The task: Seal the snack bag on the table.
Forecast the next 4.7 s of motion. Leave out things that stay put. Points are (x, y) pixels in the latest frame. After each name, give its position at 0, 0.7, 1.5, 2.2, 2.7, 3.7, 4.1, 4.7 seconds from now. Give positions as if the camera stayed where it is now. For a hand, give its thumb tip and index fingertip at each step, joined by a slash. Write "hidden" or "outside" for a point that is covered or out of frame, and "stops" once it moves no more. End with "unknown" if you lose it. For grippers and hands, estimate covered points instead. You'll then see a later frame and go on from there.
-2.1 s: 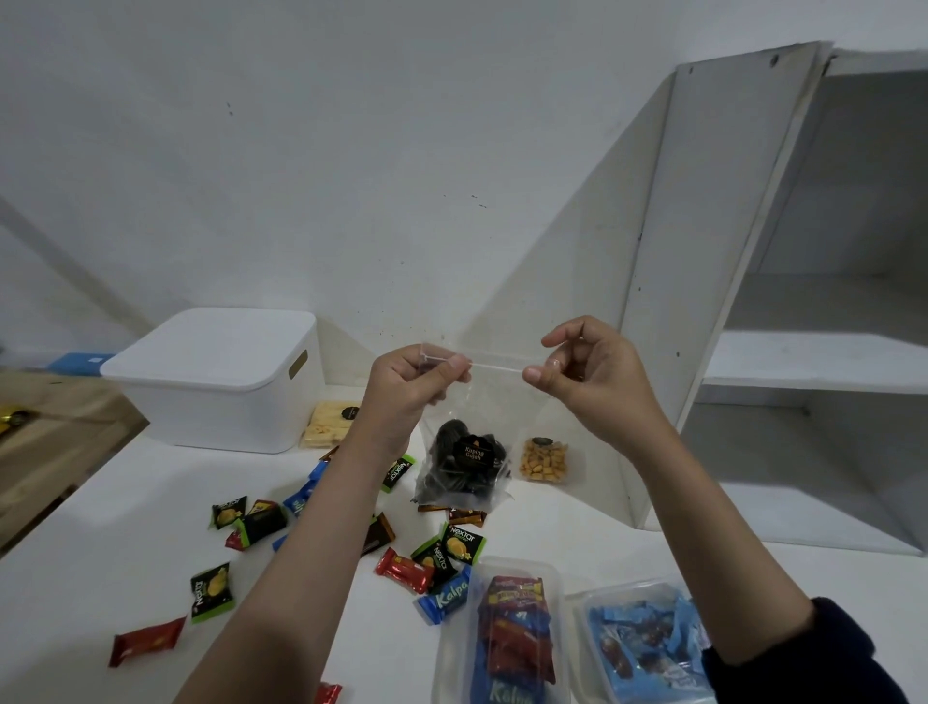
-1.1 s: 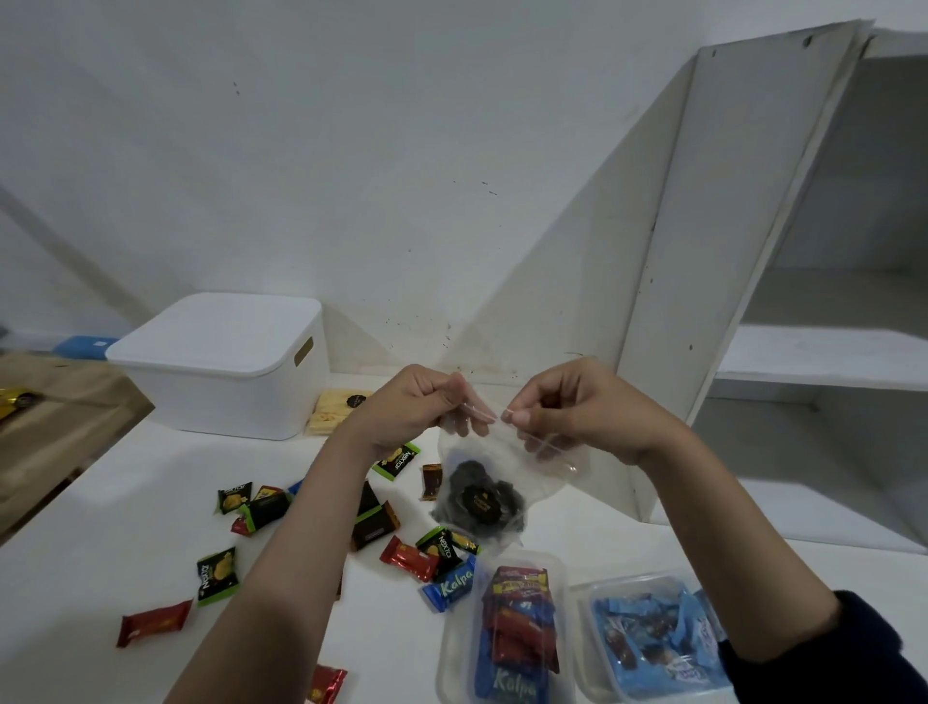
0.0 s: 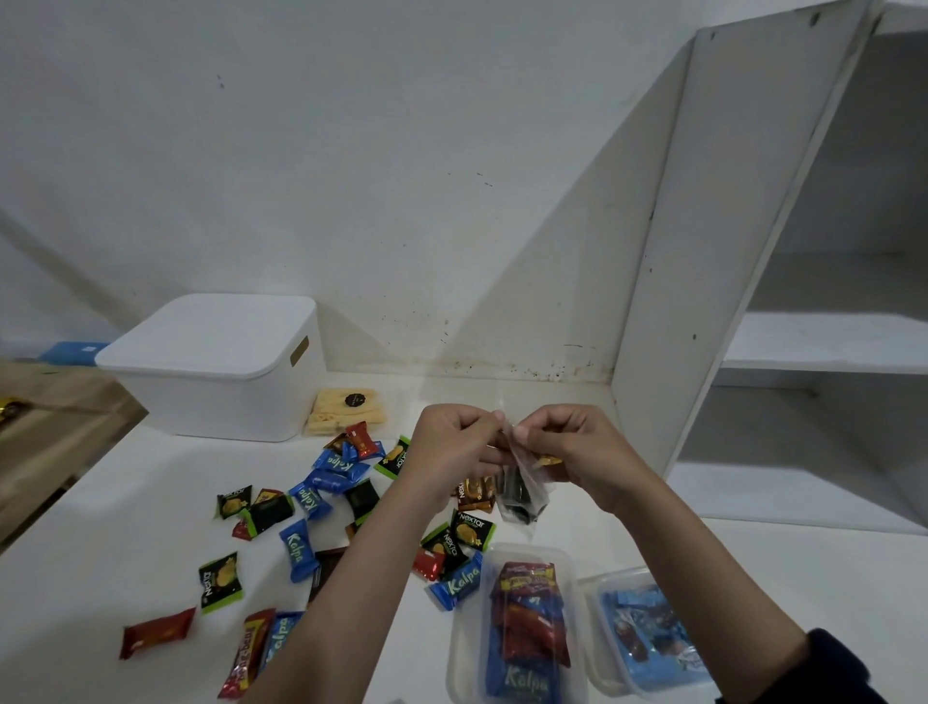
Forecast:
clear bag of dark snacks: (519, 479) (490, 485) (504, 451) (490, 431) (498, 429) (498, 429) (498, 429) hidden
clear bag of yellow snack sticks: (348, 409) (348, 409) (348, 409) (348, 409) (348, 409) (369, 398) (337, 367) (266, 376)
left hand: (502, 413)/(514, 429) (485, 430)/(491, 436) (496, 474)/(481, 456) (478, 432)/(466, 428) (397, 423)/(388, 415) (362, 399)/(358, 379) (339, 375)/(325, 340) (227, 311)/(237, 305)
right hand: (511, 432)/(513, 441) (506, 434)/(498, 445) (512, 447)/(529, 429) (493, 434)/(516, 417) (449, 417)/(463, 408) (392, 404)/(392, 404) (385, 330)/(380, 333) (327, 304)/(316, 307)

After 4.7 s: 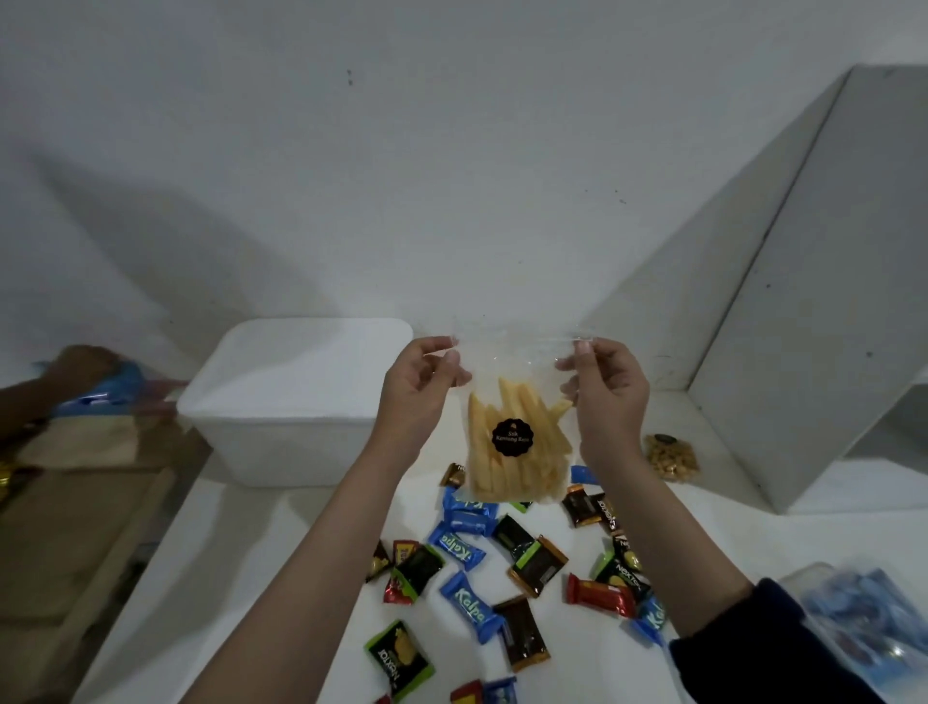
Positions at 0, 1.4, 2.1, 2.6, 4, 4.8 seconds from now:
clear bag of yellow snack sticks: (516, 425) (504, 435) (499, 438) (507, 450) (462, 464) (473, 467)
left hand: (450, 353)/(459, 345) (442, 346)/(456, 352) (430, 345)/(450, 352) (450, 358)/(452, 371) (432, 374)/(432, 371) (454, 378)/(451, 378)
right hand: (584, 343)/(576, 346) (576, 356)/(568, 364) (568, 354)/(558, 363) (570, 355)/(559, 365) (515, 375)/(508, 376) (504, 382)/(507, 386)

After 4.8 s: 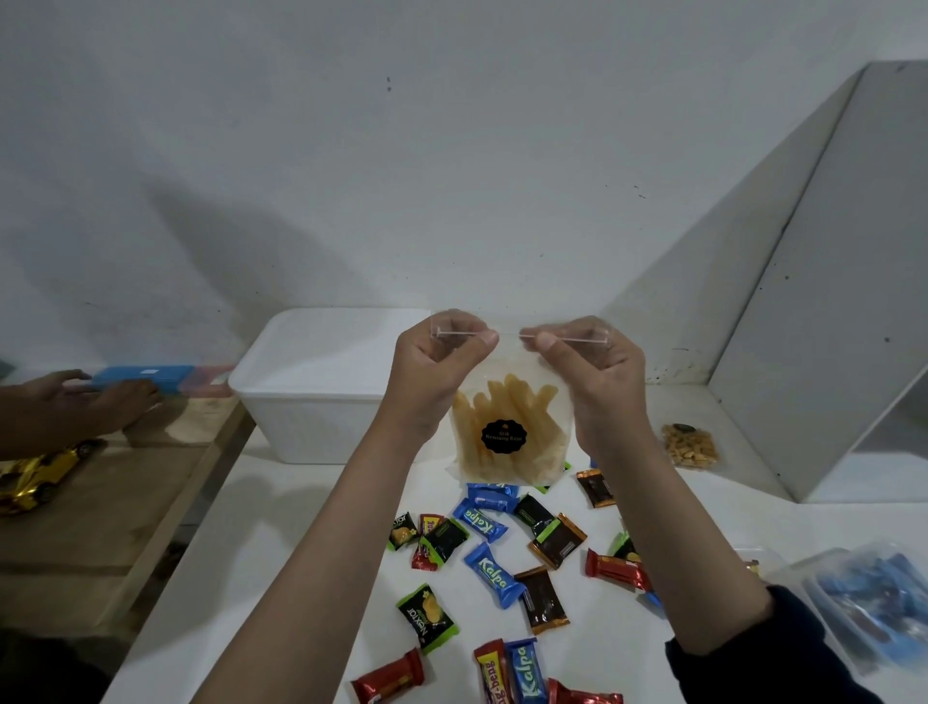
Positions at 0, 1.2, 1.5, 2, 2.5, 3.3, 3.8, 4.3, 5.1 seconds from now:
clear bag of yellow snack sticks: (508, 418) (505, 423) (507, 421) (507, 430) (487, 428) (445, 432) (473, 438) (502, 461) (511, 442)
left hand: (492, 337)/(489, 337) (502, 340)/(488, 337) (502, 347)/(491, 344) (490, 356)/(493, 358) (463, 347)/(458, 352) (445, 332)/(439, 348) (463, 351)/(450, 354) (503, 402)/(506, 410) (510, 384)/(511, 376)
right hand: (537, 341)/(540, 343) (516, 343)/(548, 348) (512, 347)/(547, 353) (525, 350)/(529, 353) (538, 349)/(527, 353) (521, 372)/(529, 360) (499, 399)/(502, 400) (509, 413)/(509, 416) (487, 483)/(514, 428)

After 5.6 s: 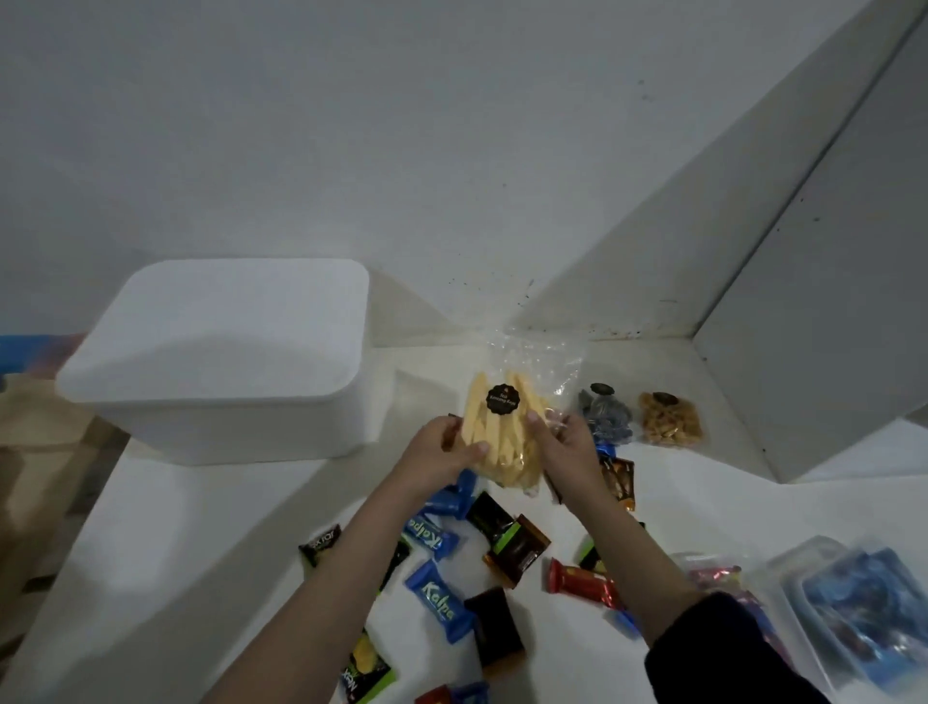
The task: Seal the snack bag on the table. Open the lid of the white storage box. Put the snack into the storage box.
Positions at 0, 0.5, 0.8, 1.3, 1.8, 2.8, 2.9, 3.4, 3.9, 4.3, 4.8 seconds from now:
clear bag of yellow snack sticks: (508, 417) (520, 405) (523, 406) (526, 415) stops
white storage box lid: (220, 328) (220, 328) (220, 328) (220, 328) (241, 327) (215, 309) (187, 339) (144, 596) (217, 610) (250, 582) (250, 582)
left hand: (490, 446)/(478, 432) (521, 416)/(510, 426) (511, 413)/(479, 400) (260, 369)/(239, 348) (123, 340)/(78, 339) (25, 341)/(17, 345) outside outside (36, 662)/(16, 659) (140, 636)/(71, 629) (348, 507)/(308, 489)
right hand: (530, 411)/(538, 416) (539, 402)/(559, 392) (538, 398)/(547, 382) (388, 359)/(400, 349) (310, 332)/(357, 335) (272, 311)/(330, 308) (247, 344)/(305, 330) (194, 665)/(261, 601) (238, 699)/(314, 638) (299, 675)/(359, 623) (501, 542)/(524, 521)

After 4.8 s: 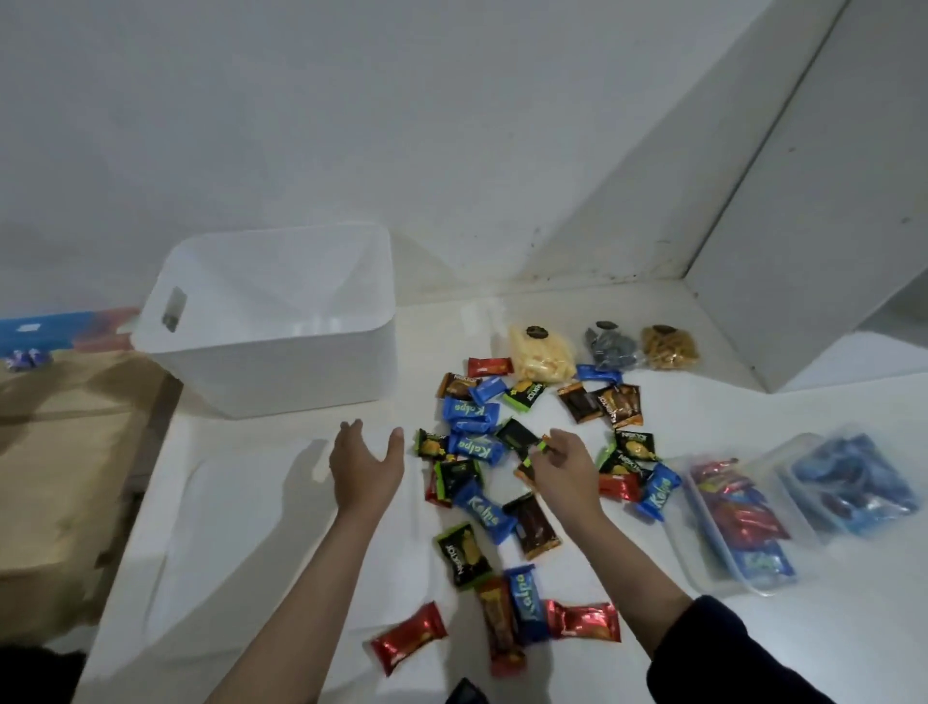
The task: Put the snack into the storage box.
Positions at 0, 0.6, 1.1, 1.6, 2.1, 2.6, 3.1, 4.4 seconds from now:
clear bag of dark snacks: (610, 344) (610, 344) (610, 344) (625, 368) (586, 335) (416, 279) (443, 295) (312, 297)
clear bag of yellow snack sticks: (541, 350) (549, 347) (546, 348) (550, 346) (523, 310) (292, 222) (343, 309) (347, 307)
clear bag of orange nugget snacks: (668, 345) (665, 343) (663, 315) (610, 339) (634, 313) (467, 258) (478, 275) (281, 285)
left hand: (397, 429)/(357, 420) (553, 327)/(507, 324) (549, 344)/(533, 351) (556, 344)/(522, 339) (521, 321)/(490, 297) (296, 242)/(276, 202) (330, 320)/(340, 302) (261, 226)/(298, 265)
right hand: (533, 447)/(550, 432) (672, 322)/(694, 338) (659, 309)/(675, 314) (604, 326)/(625, 338) (625, 315)/(632, 321) (446, 265)/(460, 263) (458, 284)/(467, 289) (279, 239)/(313, 258)

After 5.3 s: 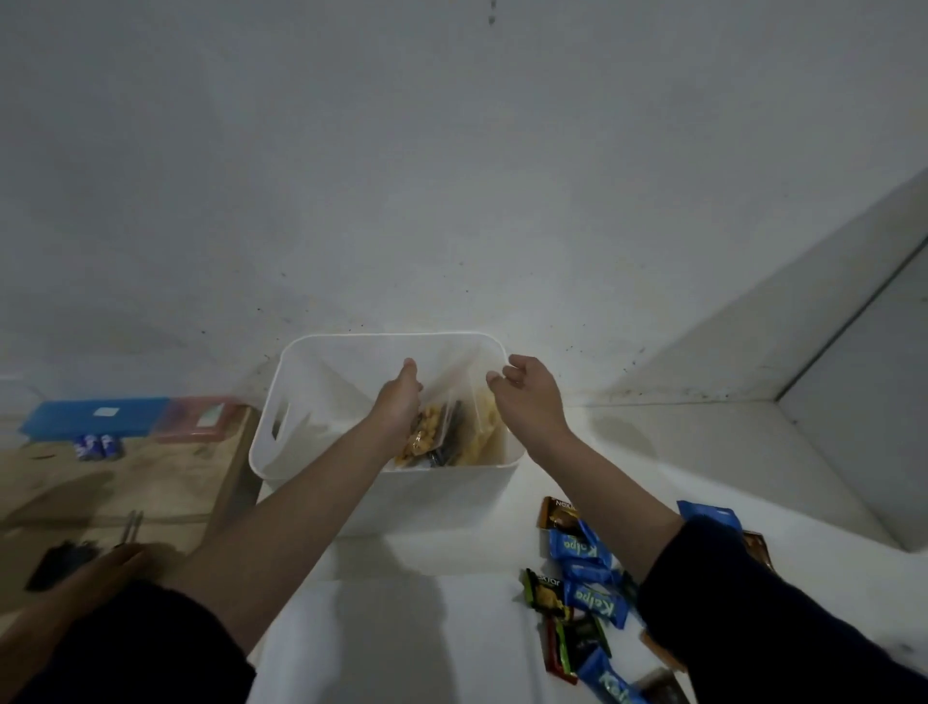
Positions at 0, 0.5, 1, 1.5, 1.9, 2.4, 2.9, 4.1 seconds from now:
clear container of red and blue wafer packs: outside outside outside outside outside outside outside (365, 434)
clear container of light blue snack packs: outside outside outside outside outside (915, 682) (858, 555) (367, 376)
left hand: (409, 361)/(424, 388) (645, 526)/(656, 561) outside outside (919, 696)/outside outside outside/(893, 613) (343, 374)/(339, 395)
right hand: (490, 370)/(511, 356) (761, 604)/(761, 585) outside outside outside outside outside (377, 376)/(375, 391)

